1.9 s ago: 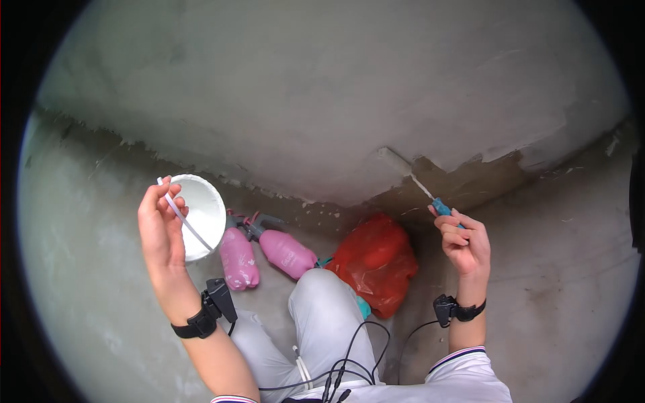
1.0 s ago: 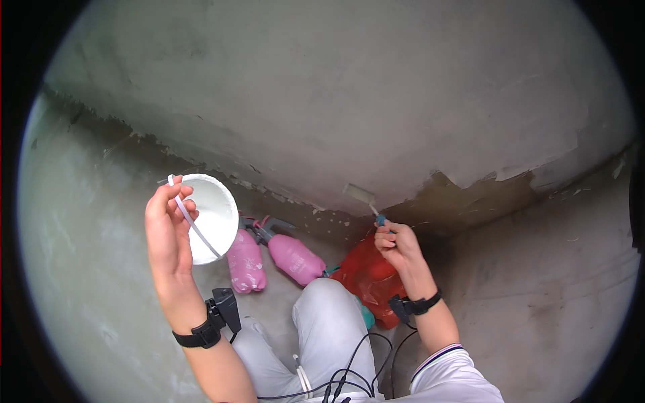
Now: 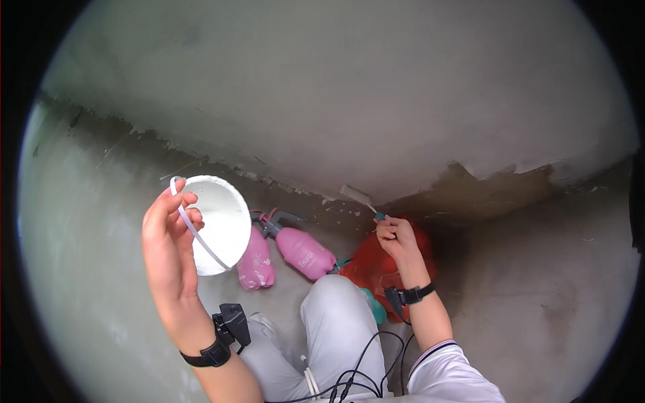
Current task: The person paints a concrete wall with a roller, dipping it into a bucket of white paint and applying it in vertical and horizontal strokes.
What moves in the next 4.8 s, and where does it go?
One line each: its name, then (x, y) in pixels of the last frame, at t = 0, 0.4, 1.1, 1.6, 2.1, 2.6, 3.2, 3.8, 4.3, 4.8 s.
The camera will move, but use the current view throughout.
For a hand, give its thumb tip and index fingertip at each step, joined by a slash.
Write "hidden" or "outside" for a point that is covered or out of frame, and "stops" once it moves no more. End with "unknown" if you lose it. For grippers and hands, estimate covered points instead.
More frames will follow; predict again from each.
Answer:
white paint bucket: (216, 225) (212, 220) (214, 223) (221, 229) (217, 218) (217, 221) (217, 227) (219, 215) (214, 210) (218, 223)
paint roller with blue handle: (371, 208) (515, 215) (415, 216) (426, 209) (530, 216) (447, 218) (473, 217) (522, 226) (425, 229) (491, 234)
right hand: (386, 218)/(384, 217) (530, 276)/(516, 257) (438, 237)/(427, 234) (450, 225)/(440, 225) (546, 269)/(532, 252) (474, 242)/(457, 238) (498, 248)/(483, 242) (535, 276)/(525, 264) (436, 246)/(433, 244) (507, 276)/(493, 265)

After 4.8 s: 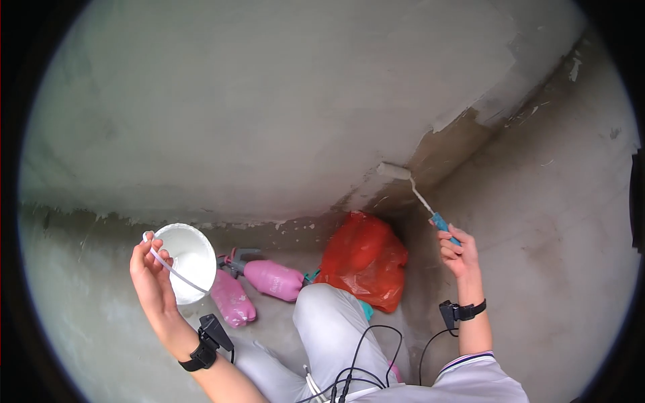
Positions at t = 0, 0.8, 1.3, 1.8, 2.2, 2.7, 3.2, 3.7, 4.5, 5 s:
white paint bucket: (185, 263) (184, 260) (185, 252) (183, 250) (188, 246) (176, 253) (186, 246) (184, 247) (186, 249) (182, 244)
paint roller with blue handle: (420, 197) (361, 220) (367, 216) (374, 211) (338, 224) (415, 188) (419, 186) (386, 206) (391, 203) (406, 199)
left hand: (144, 241)/(152, 233) (142, 237)/(152, 228) (142, 237)/(152, 226) (143, 235)/(152, 225) (143, 233)/(152, 222) (142, 230)/(149, 222) (145, 227)/(156, 219) (144, 224)/(156, 216) (143, 223)/(153, 214) (142, 223)/(151, 214)
right hand: (451, 226)/(435, 222) (379, 229)/(372, 231) (391, 230)/(383, 231) (405, 229)/(388, 229) (358, 231)/(351, 233) (453, 221)/(432, 216) (436, 237)/(421, 226) (406, 239)/(396, 234) (416, 232)/(404, 229) (425, 233)/(414, 228)

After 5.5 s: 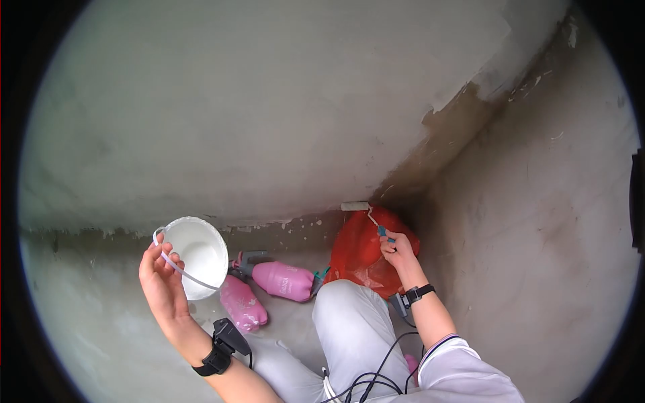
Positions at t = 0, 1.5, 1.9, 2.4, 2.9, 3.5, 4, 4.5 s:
white paint bucket: (195, 257) (204, 241) (203, 255) (209, 251) (200, 256) (214, 257) (209, 254) (223, 250)
paint roller with blue handle: (371, 219) (394, 210) (444, 175) (510, 118) (432, 183) (540, 40) (460, 151) (423, 195)
left hand: (155, 245)/(161, 233) (164, 227)/(168, 218) (160, 233)/(164, 223) (165, 239)/(168, 224) (161, 233)/(170, 229) (168, 226)/(180, 226) (174, 235)/(184, 226) (185, 231)/(193, 223)
right hand: (388, 231)/(385, 230) (403, 221)/(403, 222) (460, 208)/(450, 205) (527, 169)/(511, 159) (438, 222)/(431, 217) (549, 86)/(538, 74) (464, 189)/(460, 179) (429, 230)/(426, 223)

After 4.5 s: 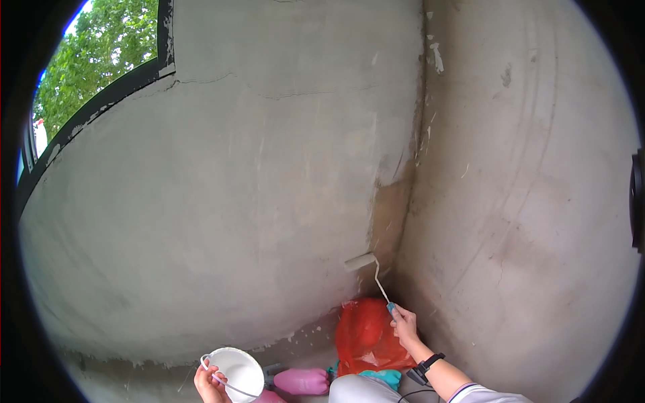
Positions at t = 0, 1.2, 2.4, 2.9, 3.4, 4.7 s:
white paint bucket: (235, 374) (222, 375) (231, 372) (237, 369) (245, 364) (243, 365)
paint roller with blue handle: (379, 284) (410, 214) (374, 301) (387, 269) (375, 307) (369, 213)
left hand: (209, 367)/(212, 362) (197, 366)/(201, 359) (207, 367)/(209, 358) (213, 363)/(211, 352) (218, 362)/(217, 352) (220, 356)/(221, 346)
right hand: (394, 310)/(392, 304) (427, 245)/(426, 239) (389, 316)/(388, 316) (401, 299)/(398, 293) (387, 322)/(388, 319) (388, 254)/(385, 243)

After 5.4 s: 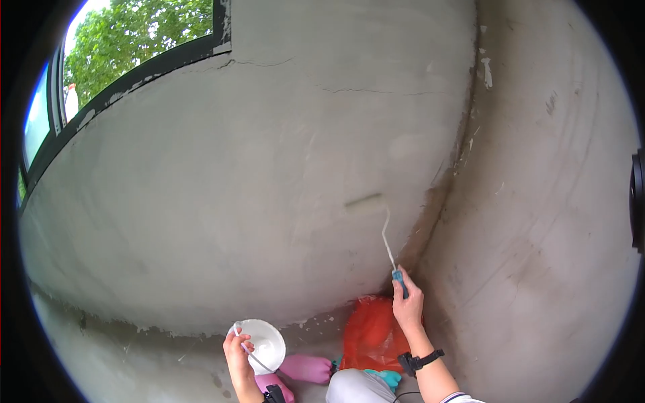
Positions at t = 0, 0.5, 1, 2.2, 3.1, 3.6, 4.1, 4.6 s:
white paint bucket: (260, 346) (262, 344) (266, 345) (257, 344) (260, 346) (244, 348) (251, 348) (251, 348)
paint roller with blue handle: (386, 240) (396, 273) (441, 232) (409, 284) (393, 286) (320, 268) (386, 271) (333, 247)
left hand: (242, 337)/(240, 328) (242, 335)/(243, 326) (245, 326)/(252, 329) (234, 329)/(241, 330) (237, 337)/(239, 329) (225, 339)/(226, 332) stops
right hand: (398, 281)/(402, 269) (406, 306)/(405, 298) (450, 264)/(446, 260) (415, 310)/(416, 323) (401, 324)/(406, 325) (345, 301)/(348, 303) (403, 294)/(405, 307) (360, 280)/(361, 283)

